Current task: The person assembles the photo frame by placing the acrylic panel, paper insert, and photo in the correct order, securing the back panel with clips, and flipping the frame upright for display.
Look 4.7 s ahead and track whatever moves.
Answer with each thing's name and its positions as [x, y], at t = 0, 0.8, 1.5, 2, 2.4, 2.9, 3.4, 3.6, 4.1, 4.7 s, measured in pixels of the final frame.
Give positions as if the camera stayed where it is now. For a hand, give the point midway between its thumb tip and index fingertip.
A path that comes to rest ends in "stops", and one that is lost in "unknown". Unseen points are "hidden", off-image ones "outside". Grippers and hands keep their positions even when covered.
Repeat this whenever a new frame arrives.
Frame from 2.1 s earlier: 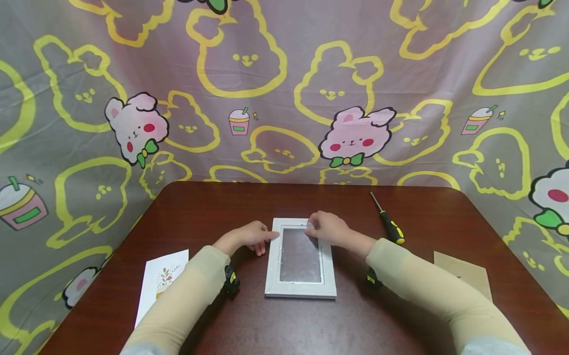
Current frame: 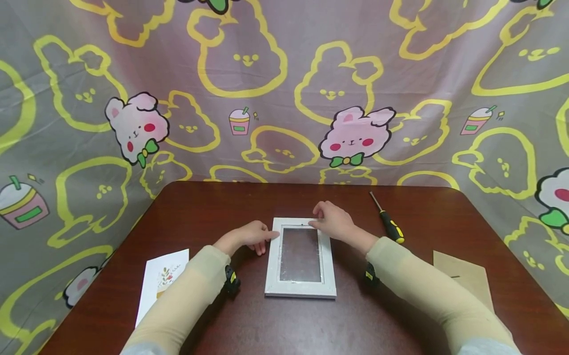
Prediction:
left hand: [273, 239] [273, 239] [273, 239] [270, 244] [233, 246] [166, 267] [156, 291] [157, 291] [156, 289] [152, 285]

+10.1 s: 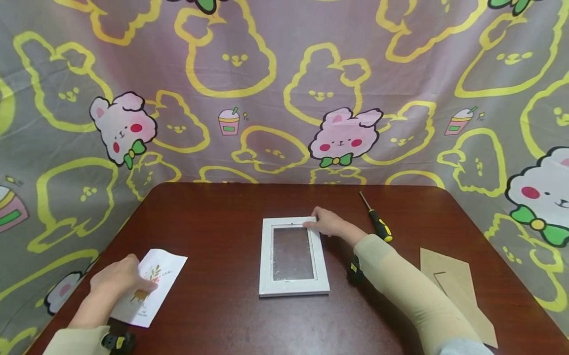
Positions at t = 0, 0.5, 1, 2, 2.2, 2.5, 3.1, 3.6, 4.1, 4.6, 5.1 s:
photo print of a potted plant: [151, 287] [151, 283] [152, 279] [189, 241] [199, 239] [214, 235] [242, 239] [266, 245] [277, 245] [279, 248] [283, 254]

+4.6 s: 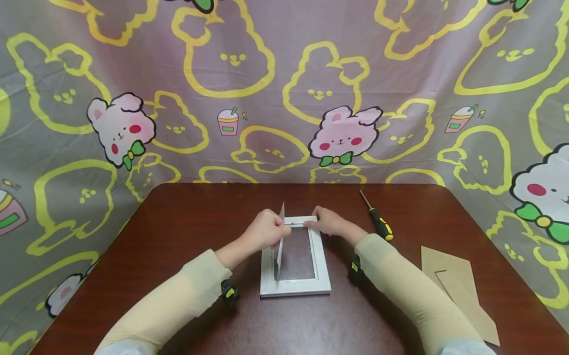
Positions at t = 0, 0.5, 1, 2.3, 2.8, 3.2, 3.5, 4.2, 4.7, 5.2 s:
photo print of a potted plant: [279, 248] [283, 254] [287, 258] [290, 260] [295, 257] [295, 253] stops
left hand: [282, 237] [287, 239] [290, 243] [306, 250] [303, 246] [294, 257] stops

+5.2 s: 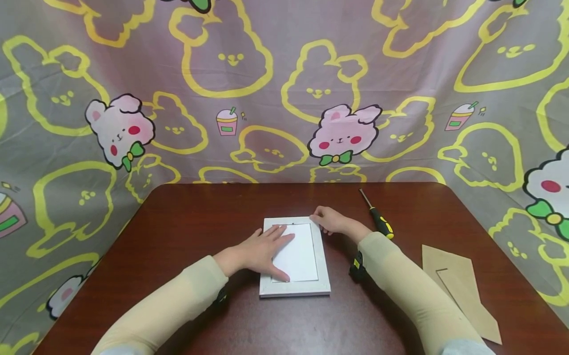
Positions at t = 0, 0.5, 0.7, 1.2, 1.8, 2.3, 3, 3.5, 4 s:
left hand: [293, 256] [289, 244] [276, 221] [275, 225] stops
right hand: [312, 220] [312, 220] [312, 220] [312, 220] [311, 219] [334, 215] [418, 227] [429, 252] [428, 260]

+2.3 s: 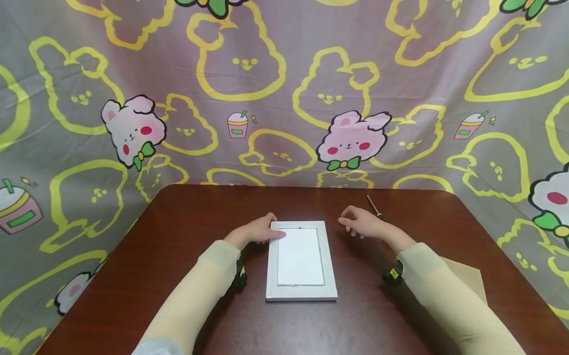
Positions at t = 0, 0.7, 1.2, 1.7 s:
brown back panel with stand: [467, 277] [467, 277] [467, 277] [460, 295]
right hand: [341, 220] [426, 234] [437, 259] [436, 268]

